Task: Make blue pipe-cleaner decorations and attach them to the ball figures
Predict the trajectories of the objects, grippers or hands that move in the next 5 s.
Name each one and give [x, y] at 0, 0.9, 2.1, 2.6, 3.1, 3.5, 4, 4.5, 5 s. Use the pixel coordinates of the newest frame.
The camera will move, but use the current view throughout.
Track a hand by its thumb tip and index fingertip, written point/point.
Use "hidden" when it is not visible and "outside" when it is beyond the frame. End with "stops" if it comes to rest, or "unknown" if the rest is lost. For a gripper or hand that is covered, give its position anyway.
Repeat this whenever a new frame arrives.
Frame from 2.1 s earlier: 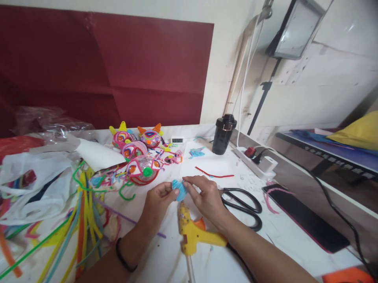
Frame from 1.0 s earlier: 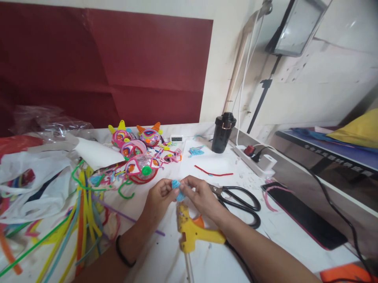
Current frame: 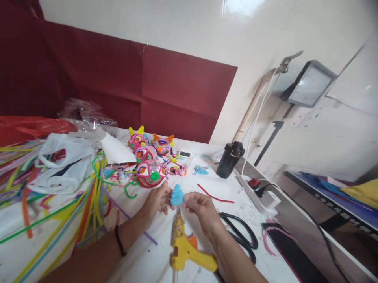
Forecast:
blue pipe-cleaner decoration: [177, 197] [174, 197] [170, 196] [169, 195] [170, 195] [174, 200] [174, 200] hidden hidden
blue pipe-cleaner decoration: [201, 171] [201, 171] [199, 168] [201, 166] [204, 163] [198, 179] [183, 195] [178, 204] [180, 194]
left hand: [171, 182]/[175, 197] [175, 187]/[173, 199] [169, 187]/[172, 192] [169, 199]/[172, 191] [164, 197]/[167, 188] [169, 180]/[170, 178] [177, 187]/[176, 192] [177, 194]/[172, 204] [178, 196]/[178, 198]
right hand: [184, 197]/[184, 201] [181, 200]/[180, 204] [197, 169]/[198, 168] unknown

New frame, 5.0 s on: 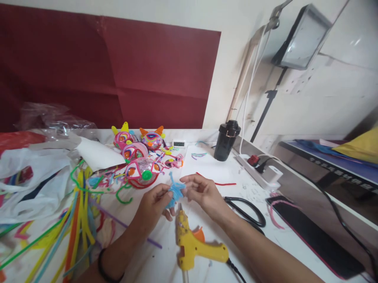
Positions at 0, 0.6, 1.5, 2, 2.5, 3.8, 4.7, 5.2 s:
blue pipe-cleaner decoration: [176, 192] [174, 190] [166, 193] [166, 193] [166, 195] [173, 201] [158, 187] [163, 191]
left hand: [174, 194]/[175, 196] [175, 195]/[172, 192] [177, 199]/[169, 188] [177, 197]/[171, 191] [177, 202]/[170, 204] [176, 206]/[176, 200] [169, 191]/[162, 192] [172, 194]/[166, 192]
right hand: [181, 192]/[180, 184] [183, 187]/[185, 191] [178, 197]/[178, 194] [181, 196]/[177, 198] [183, 203]/[178, 202] [184, 210]/[187, 209] [186, 198]/[185, 202] [195, 186]/[186, 185]

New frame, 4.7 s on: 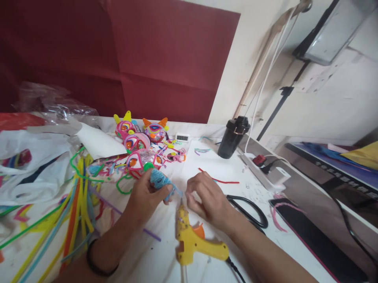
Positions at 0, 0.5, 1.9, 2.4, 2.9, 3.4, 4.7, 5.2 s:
blue pipe-cleaner decoration: [160, 180] [164, 185] [168, 187] [174, 180] [176, 180] [174, 194] [175, 188] [174, 186]
left hand: [171, 185]/[163, 186] [174, 188]/[167, 185] [178, 195]/[172, 189] [177, 185]/[173, 185] [174, 185]/[173, 188] [176, 193]/[180, 186] [173, 183]/[173, 182] [173, 183]/[170, 182]
right hand: [189, 194]/[188, 198] [198, 182]/[188, 180] [184, 196]/[184, 199] [185, 182]/[187, 188] [183, 186]/[186, 194] [184, 197]/[185, 205] [183, 192]/[186, 197] [180, 194]/[179, 188]

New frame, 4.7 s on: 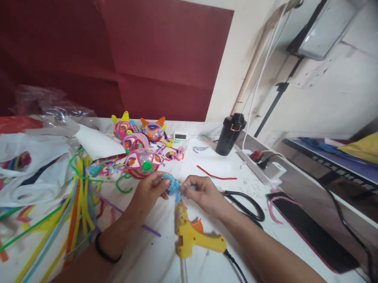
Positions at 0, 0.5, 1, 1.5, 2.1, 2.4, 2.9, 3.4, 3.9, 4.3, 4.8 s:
blue pipe-cleaner decoration: [174, 186] [172, 183] [175, 180] [176, 184] [177, 187] [175, 189] [173, 189] [178, 188] [179, 205] [185, 215] [178, 206]
left hand: [171, 180]/[171, 179] [172, 180]/[168, 179] [169, 177]/[169, 188] [173, 183]/[173, 187] [172, 180]/[172, 187] [172, 182]/[171, 186] [166, 182]/[168, 190] [164, 180]/[169, 182] [168, 186]/[173, 187] [170, 184]/[172, 188] [176, 187]/[174, 188]
right hand: [182, 188]/[184, 194] [178, 191]/[177, 185] [183, 182]/[183, 188] [182, 181]/[180, 183] [182, 181]/[184, 188] [180, 183]/[182, 190] [183, 190]/[180, 195] [184, 185]/[188, 189] [176, 191]/[177, 193] [175, 200]/[177, 203] [176, 190]/[177, 195]

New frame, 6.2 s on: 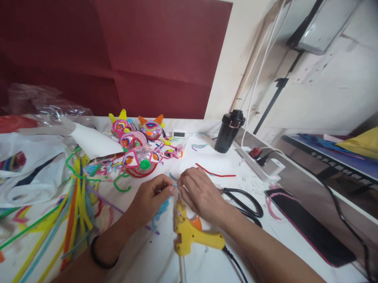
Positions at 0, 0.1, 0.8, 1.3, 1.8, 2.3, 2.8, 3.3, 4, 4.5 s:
blue pipe-cleaner decoration: [162, 208] [176, 188] [177, 187] [156, 219] [157, 213] [160, 207] [158, 214] [158, 218] [158, 208] [163, 194]
left hand: [173, 187]/[172, 191] [170, 188]/[173, 191] [170, 187]/[171, 191] [170, 185]/[170, 188] [175, 189]/[175, 192] [174, 186]/[176, 193] [175, 190]/[177, 200] [173, 191]/[169, 205] [173, 192]/[172, 200] [174, 192]/[175, 196]

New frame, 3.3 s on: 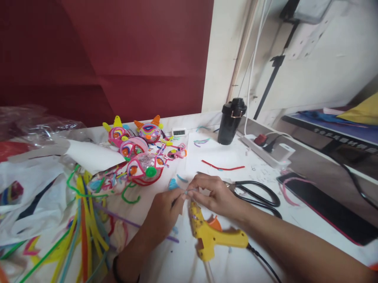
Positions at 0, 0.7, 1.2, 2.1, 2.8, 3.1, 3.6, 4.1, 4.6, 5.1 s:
blue pipe-cleaner decoration: [175, 228] [173, 217] [175, 200] [176, 210] [182, 193] [180, 215] [178, 204] [177, 201] [179, 198] [178, 193]
left hand: [185, 195]/[184, 211] [186, 197]/[186, 205] [186, 196]/[188, 200] [186, 198]/[187, 196] [186, 196]/[189, 203] [190, 203]/[191, 207] [185, 193]/[184, 199] [184, 189]/[181, 197] [188, 195]/[185, 196] [185, 194]/[184, 198]
right hand: [191, 193]/[188, 195] [192, 194]/[187, 196] [192, 188]/[193, 193] [190, 192]/[190, 197] [195, 183]/[189, 186] [195, 192]/[183, 179] [190, 190]/[195, 197] [195, 175]/[196, 178] [192, 190]/[188, 191] [192, 187]/[192, 191]

